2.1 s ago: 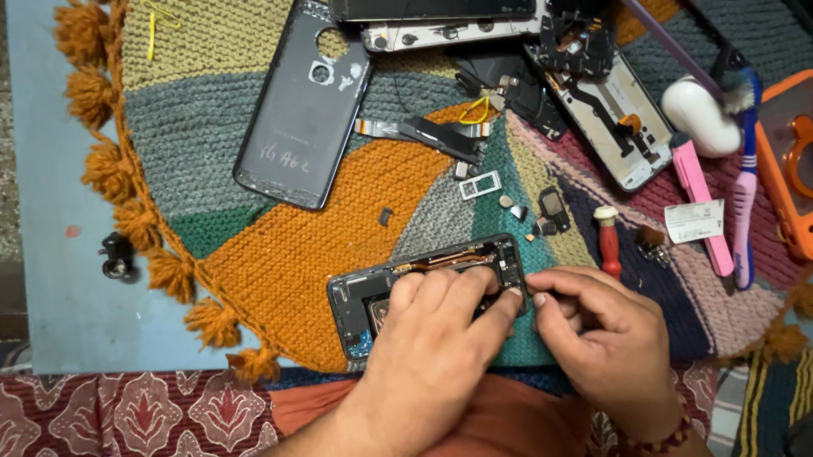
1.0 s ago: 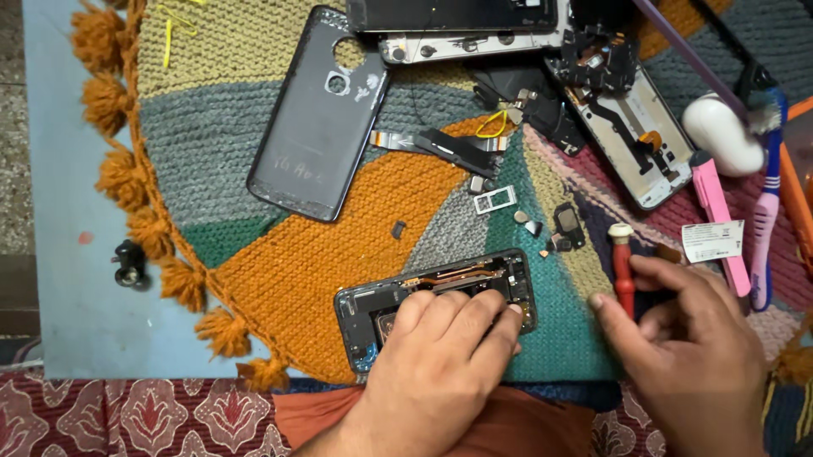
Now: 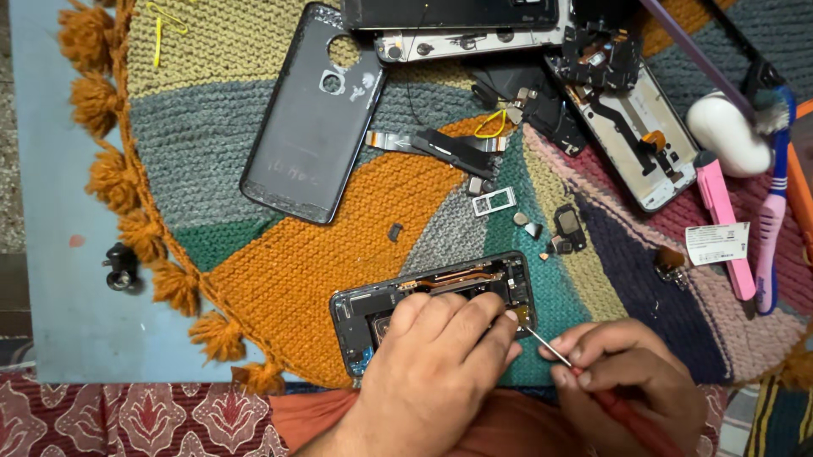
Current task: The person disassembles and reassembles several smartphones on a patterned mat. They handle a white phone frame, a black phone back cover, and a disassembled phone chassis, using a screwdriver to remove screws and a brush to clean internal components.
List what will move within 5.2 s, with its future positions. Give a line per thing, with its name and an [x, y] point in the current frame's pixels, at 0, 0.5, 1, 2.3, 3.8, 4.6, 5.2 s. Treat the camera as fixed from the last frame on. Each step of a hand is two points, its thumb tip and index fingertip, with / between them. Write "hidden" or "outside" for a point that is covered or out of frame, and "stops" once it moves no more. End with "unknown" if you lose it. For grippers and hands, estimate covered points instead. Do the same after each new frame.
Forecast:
red-handled screwdriver: [610, 402] [600, 399] [576, 411] [565, 413] [566, 418] [582, 411] [581, 408]
left hand: [517, 356]/[513, 316] [511, 355]/[511, 319] [496, 362]/[514, 321] [499, 358]/[514, 317] [502, 364]/[513, 320] [507, 345]/[513, 324] [510, 351]/[516, 330]
right hand: [556, 365]/[585, 372] [547, 362]/[579, 374] [530, 359]/[556, 379] [524, 360]/[545, 383] [530, 372]/[551, 388] [539, 370]/[569, 384] [537, 367]/[569, 382]

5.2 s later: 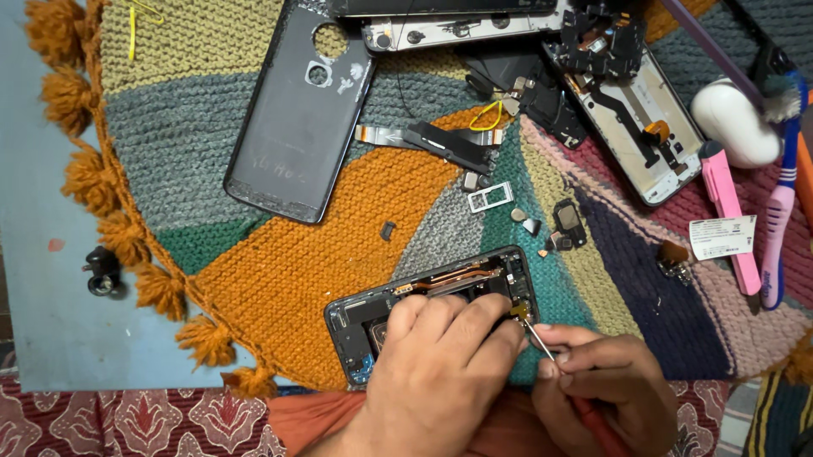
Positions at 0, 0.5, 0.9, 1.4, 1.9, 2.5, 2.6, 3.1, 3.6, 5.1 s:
left hand: [509, 349]/[515, 327] [506, 349]/[517, 321] [518, 349]/[516, 313] [505, 343]/[517, 309] [505, 339]/[519, 303] [506, 339]/[521, 306] [506, 341]/[519, 305] [508, 341]/[518, 304] [502, 347]/[517, 305] [502, 345]/[510, 305]
right hand: [537, 364]/[570, 380] [539, 362]/[571, 377] [538, 355]/[569, 375] [537, 355]/[570, 374] [534, 353]/[571, 370] [538, 362]/[551, 364] [536, 367]/[550, 367] [532, 356]/[553, 368] [531, 350]/[554, 363] [530, 350]/[562, 370]

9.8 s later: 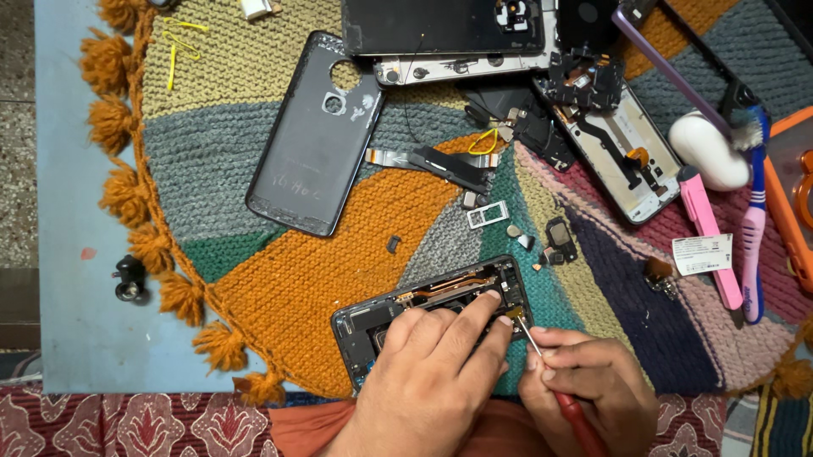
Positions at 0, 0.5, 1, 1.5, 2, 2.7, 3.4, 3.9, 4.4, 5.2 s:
red-handled screwdriver: [564, 400] [562, 399] [563, 396] [562, 383] [559, 379] [573, 382] [627, 385] [617, 207] [586, 192] [604, 323]
left hand: [492, 361]/[499, 320] [493, 362]/[498, 322] [481, 386]/[492, 347] [370, 374]/[356, 340] [383, 393]/[354, 330] [365, 382]/[342, 316] [370, 388]/[348, 323] [372, 385]/[354, 321] [370, 382]/[356, 322] [371, 379]/[362, 321]
right hand: [523, 359]/[551, 376] [524, 354]/[551, 377] [522, 351]/[548, 368] [523, 348]/[552, 359] [520, 346]/[546, 357] [531, 349]/[553, 347] [587, 350]/[582, 340] [582, 199]/[591, 168] [556, 195]/[567, 142] [551, 295]/[562, 272]

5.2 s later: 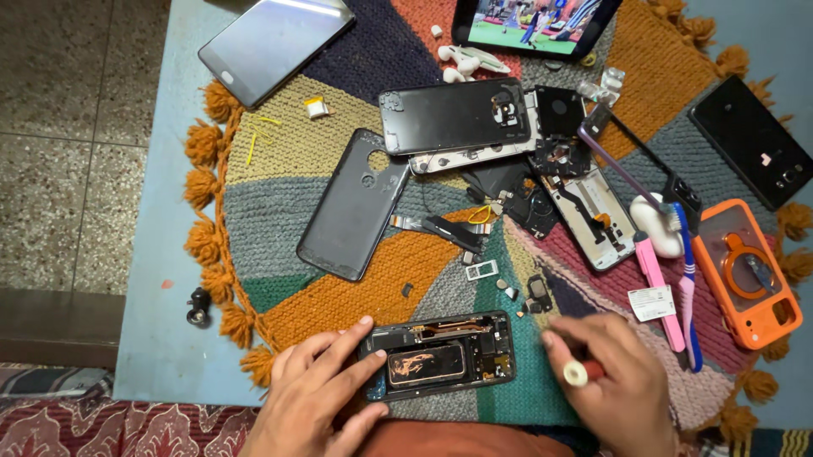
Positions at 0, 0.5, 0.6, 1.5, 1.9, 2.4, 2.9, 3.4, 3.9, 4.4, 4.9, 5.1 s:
red-handled screwdriver: [592, 369] [570, 387] [571, 388] [560, 379] [556, 381] [553, 383] [551, 382] [549, 382] [553, 380] [561, 370] [475, 284] [481, 280]
blue-grey phone back cover: [354, 204] [354, 204] [354, 204] [271, 218] [270, 216] [276, 169] stops
black glass phone back panel: [453, 117] [453, 117] [453, 117] [453, 117] [453, 117] [453, 117] [453, 117] [450, 117] [405, 167] [407, 277] stops
small black and silver camera module: [504, 110] [504, 110] [504, 110] [504, 110] [504, 110] [504, 110] [504, 110] [504, 110] [462, 151] [459, 269] [460, 263] [463, 259]
left hand: [380, 412]/[375, 356] [378, 360]/[368, 319] [367, 321]/[347, 283] [213, 269]/[279, 258] [233, 260]/[225, 236] [271, 233]/[205, 201] [395, 192]/[383, 109] [389, 166]/[392, 67] [350, 228]/[329, 127] [351, 325]/[342, 242] [351, 328]/[351, 248] [353, 328]/[353, 251]
right hand: [545, 342]/[555, 321] [535, 351]/[546, 342] [534, 351]/[547, 342] [528, 348]/[541, 339] [527, 349]/[539, 339] [525, 350]/[537, 341] [523, 349]/[535, 341] [523, 349]/[535, 340] [524, 351]/[536, 342] [531, 346]/[541, 330] [459, 289]/[470, 251] [459, 283]/[469, 251]

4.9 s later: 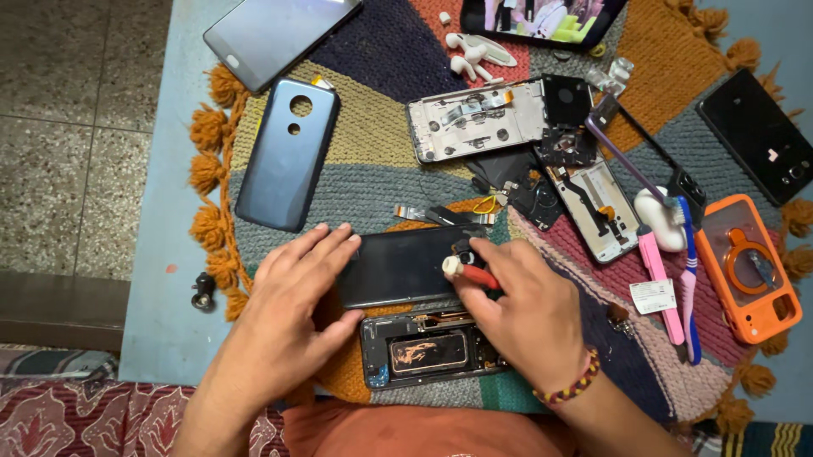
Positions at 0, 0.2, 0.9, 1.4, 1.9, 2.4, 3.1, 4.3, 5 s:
red-handled screwdriver: [478, 275] [483, 271] [583, 319] [565, 292] [589, 307] [572, 337] [526, 319] [575, 334] [548, 360]
black glass phone back panel: [409, 265] [408, 266] [414, 265] [409, 230] [438, 267] [440, 316] [437, 314] hidden [449, 329]
small black and silver camera module: [464, 254] [466, 250] [533, 300] stops
left hand: [353, 316]/[355, 237] [356, 317]/[357, 239] [355, 315]/[359, 250] [339, 258]/[347, 232] [345, 306]/[375, 262] [349, 363]/[388, 310] [382, 357]/[376, 273] unknown
right hand: [462, 280]/[474, 243] [462, 274]/[473, 243] [543, 312]/[546, 300] [535, 290]/[547, 268] [554, 300]/[562, 281] [527, 339]/[530, 310] [510, 322]/[501, 290] [532, 324]/[540, 308] [523, 346]/[519, 325]

